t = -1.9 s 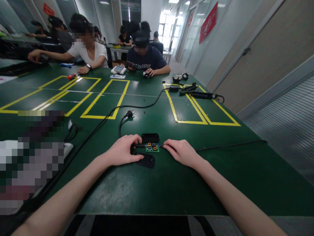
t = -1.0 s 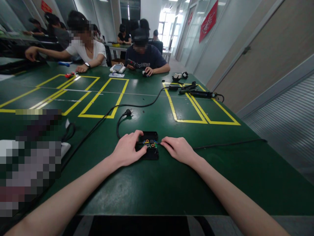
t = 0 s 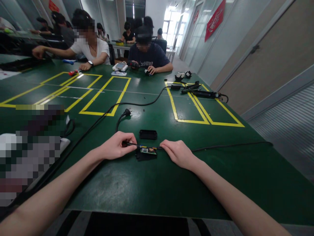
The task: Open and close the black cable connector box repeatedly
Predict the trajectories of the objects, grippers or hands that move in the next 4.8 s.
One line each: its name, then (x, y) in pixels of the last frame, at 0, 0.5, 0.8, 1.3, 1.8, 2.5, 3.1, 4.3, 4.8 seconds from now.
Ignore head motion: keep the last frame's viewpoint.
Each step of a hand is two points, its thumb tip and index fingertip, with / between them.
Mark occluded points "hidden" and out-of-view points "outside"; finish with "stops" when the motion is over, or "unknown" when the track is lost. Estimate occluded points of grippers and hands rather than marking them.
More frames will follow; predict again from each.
black connector box base half: (146, 156) (147, 149) stops
left hand: (137, 147)/(133, 149) (136, 146)/(135, 147) (137, 146)/(137, 147) (137, 144)/(137, 145) (139, 146)/(139, 144) (144, 151)/(147, 138) (139, 147)/(141, 147) (143, 147)/(145, 136) (143, 153)/(146, 137)
right hand: (160, 146)/(159, 150) (160, 144)/(160, 147) (161, 143)/(160, 147) (161, 141)/(159, 145) (159, 143)/(159, 146) (161, 144)/(155, 146) (160, 145)/(154, 146) (162, 142)/(155, 137) (160, 143)/(155, 140)

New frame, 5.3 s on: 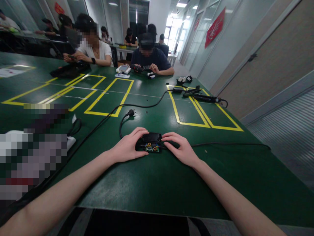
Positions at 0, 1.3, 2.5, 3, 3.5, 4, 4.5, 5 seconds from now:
black connector box cover half: (152, 138) (154, 145) (153, 144) (153, 148) (154, 147) stops
left hand: (147, 154)/(150, 135) (146, 153)/(150, 143) (147, 151)/(147, 144) (146, 151)/(147, 147) (151, 152)/(150, 147) (152, 153)/(155, 144) (153, 155)/(155, 147) (154, 156)/(157, 143)
right hand: (164, 142)/(160, 143) (163, 147)/(159, 143) (158, 153)/(156, 144) (156, 154)/(154, 145) (156, 153)/(154, 146) (157, 154)/(153, 146) (156, 156)/(154, 148) (158, 154)/(155, 148)

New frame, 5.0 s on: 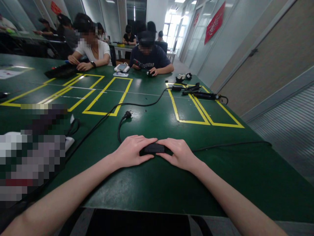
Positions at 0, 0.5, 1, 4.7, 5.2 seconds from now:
black power cable with inline circuit board: (154, 149) (153, 149) (154, 150) (216, 123) (150, 153)
black connector box base half: (154, 151) (153, 152) (154, 152) (211, 125) (149, 159)
black connector box cover half: (154, 148) (153, 148) (153, 148) (218, 121) (145, 147)
left hand: (154, 155)/(156, 141) (157, 151)/(157, 147) (156, 155)/(153, 145) (148, 143)/(149, 139) (153, 154)/(151, 146)
right hand: (157, 152)/(155, 146) (162, 151)/(157, 150) (159, 154)/(157, 149) (210, 125)/(214, 126) (149, 159)/(147, 151)

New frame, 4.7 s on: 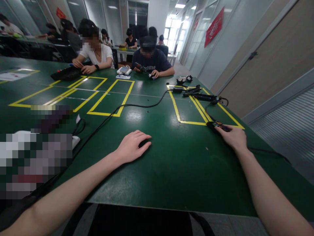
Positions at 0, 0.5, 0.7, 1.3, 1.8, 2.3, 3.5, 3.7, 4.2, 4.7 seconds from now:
black power cable with inline circuit board: (217, 125) (152, 153) (154, 151) (157, 150) (156, 150) (154, 150) (155, 143) (155, 144) (158, 146) (156, 145)
black connector box base half: (212, 126) (151, 158) (154, 156) (155, 160) (155, 159) (158, 163) (155, 151) stops
black connector box cover half: (219, 123) (148, 147) (152, 146) (156, 143) (155, 143) (154, 138) (156, 134) stops
left hand: (150, 143)/(151, 139) (156, 153)/(153, 145) (156, 158)/(154, 147) (152, 155)/(152, 149) (155, 159)/(155, 146) (157, 167)/(158, 138) (148, 143)/(150, 140) (145, 142)/(147, 142) (146, 141)/(144, 146) (145, 140)/(143, 144)
right hand: (211, 126)/(216, 127) (152, 158)/(150, 150) (156, 155)/(153, 147) (161, 154)/(162, 153) (159, 155)/(164, 155) (158, 153)/(160, 153) (161, 148)/(159, 145) (163, 147)/(159, 139) (170, 144)/(171, 147) (166, 143)/(168, 149)

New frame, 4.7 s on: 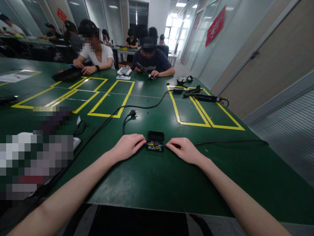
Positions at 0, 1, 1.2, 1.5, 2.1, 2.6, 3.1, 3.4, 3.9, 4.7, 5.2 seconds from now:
black connector box base half: (155, 148) (155, 148) (155, 148) (155, 148) (155, 148) (155, 148) (155, 148) (155, 148) (155, 153) (156, 156) (156, 156)
black connector box cover half: (156, 136) (156, 136) (156, 136) (155, 135) (156, 137) (156, 136) (156, 139) (156, 141) (155, 147) (156, 151) (157, 151)
left hand: (145, 142)/(143, 145) (143, 141)/(146, 136) (145, 141)/(148, 135) (146, 141)/(150, 135) (147, 141)/(150, 143) (148, 140)/(149, 133) (148, 140)/(150, 135) (146, 141)/(150, 139) (148, 154)/(149, 145) (155, 155)/(153, 151) (156, 155)/(156, 148)
right hand: (165, 144)/(168, 151) (166, 142)/(161, 134) (166, 142)/(161, 133) (165, 141)/(161, 132) (163, 141)/(160, 142) (163, 141)/(165, 135) (164, 142)/(160, 138) (166, 144)/(160, 142) (160, 155)/(159, 148) (156, 159)/(156, 151) (156, 157)/(156, 150)

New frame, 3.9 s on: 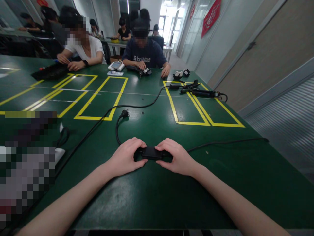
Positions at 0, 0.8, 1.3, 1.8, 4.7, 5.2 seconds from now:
left hand: (144, 159)/(146, 150) (151, 161)/(150, 156) (152, 162)/(153, 153) (151, 160)/(153, 152) (149, 158)/(154, 155) (149, 159)/(154, 155)
right hand: (157, 160)/(156, 153) (153, 166)/(153, 156) stops

